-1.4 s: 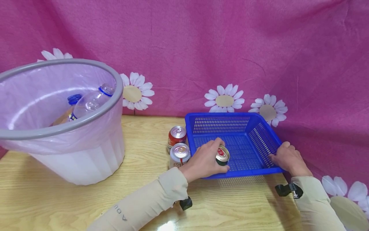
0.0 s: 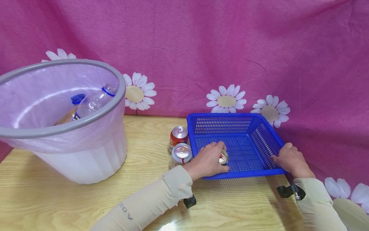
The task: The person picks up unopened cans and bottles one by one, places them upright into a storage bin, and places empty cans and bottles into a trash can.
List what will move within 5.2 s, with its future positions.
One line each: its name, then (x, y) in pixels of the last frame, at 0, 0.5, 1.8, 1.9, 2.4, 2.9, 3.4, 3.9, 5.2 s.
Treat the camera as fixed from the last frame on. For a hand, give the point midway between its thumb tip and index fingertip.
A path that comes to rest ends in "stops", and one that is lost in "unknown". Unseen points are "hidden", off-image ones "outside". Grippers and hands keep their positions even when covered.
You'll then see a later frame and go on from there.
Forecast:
left hand: (228, 158) (228, 158) (227, 156) (228, 155) (227, 152) (226, 148) (222, 147) (221, 146) (213, 141)

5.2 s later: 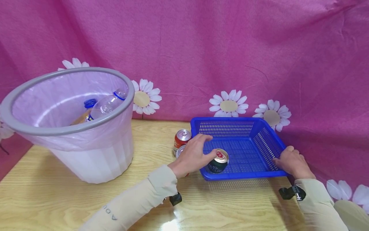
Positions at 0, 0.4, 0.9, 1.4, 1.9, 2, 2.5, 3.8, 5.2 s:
left hand: (215, 143) (210, 143) (203, 143) (200, 146) (198, 148) (198, 148) (197, 152) (195, 154) (195, 154)

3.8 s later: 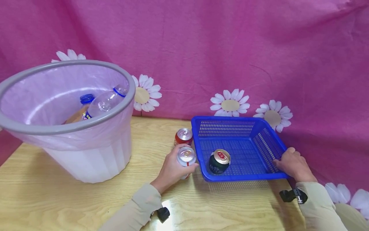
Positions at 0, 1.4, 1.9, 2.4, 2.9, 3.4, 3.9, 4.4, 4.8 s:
white and silver can: (186, 160) (187, 160) (189, 161) (189, 157) (191, 151) (197, 148) (208, 146) (214, 134) (216, 131)
left hand: (196, 154) (195, 154) (196, 154) (195, 149) (196, 142) (198, 139) (204, 136) (211, 128) (214, 127)

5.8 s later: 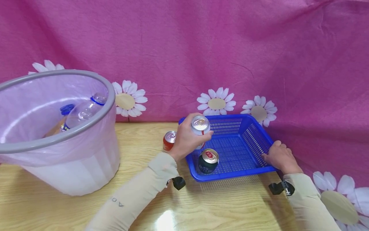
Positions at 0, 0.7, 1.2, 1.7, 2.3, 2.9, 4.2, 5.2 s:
white and silver can: (199, 130) (202, 136) (205, 139) (207, 143) (202, 143) stops
left hand: (209, 124) (210, 131) (213, 135) (214, 139) (211, 139) (211, 140) (210, 143) (209, 139)

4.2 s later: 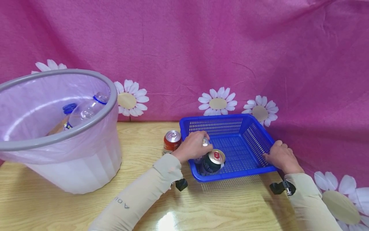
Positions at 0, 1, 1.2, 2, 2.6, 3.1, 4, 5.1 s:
left hand: (211, 142) (210, 139) (210, 139) (210, 138) (209, 136) (208, 132) (198, 125) (185, 125)

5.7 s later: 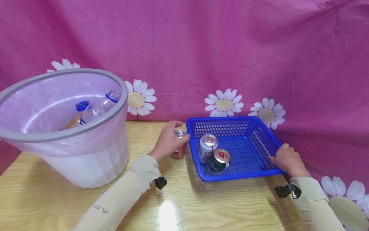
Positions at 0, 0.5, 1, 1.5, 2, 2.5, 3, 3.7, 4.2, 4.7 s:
left hand: (188, 129) (187, 131) (188, 134) (187, 135) stops

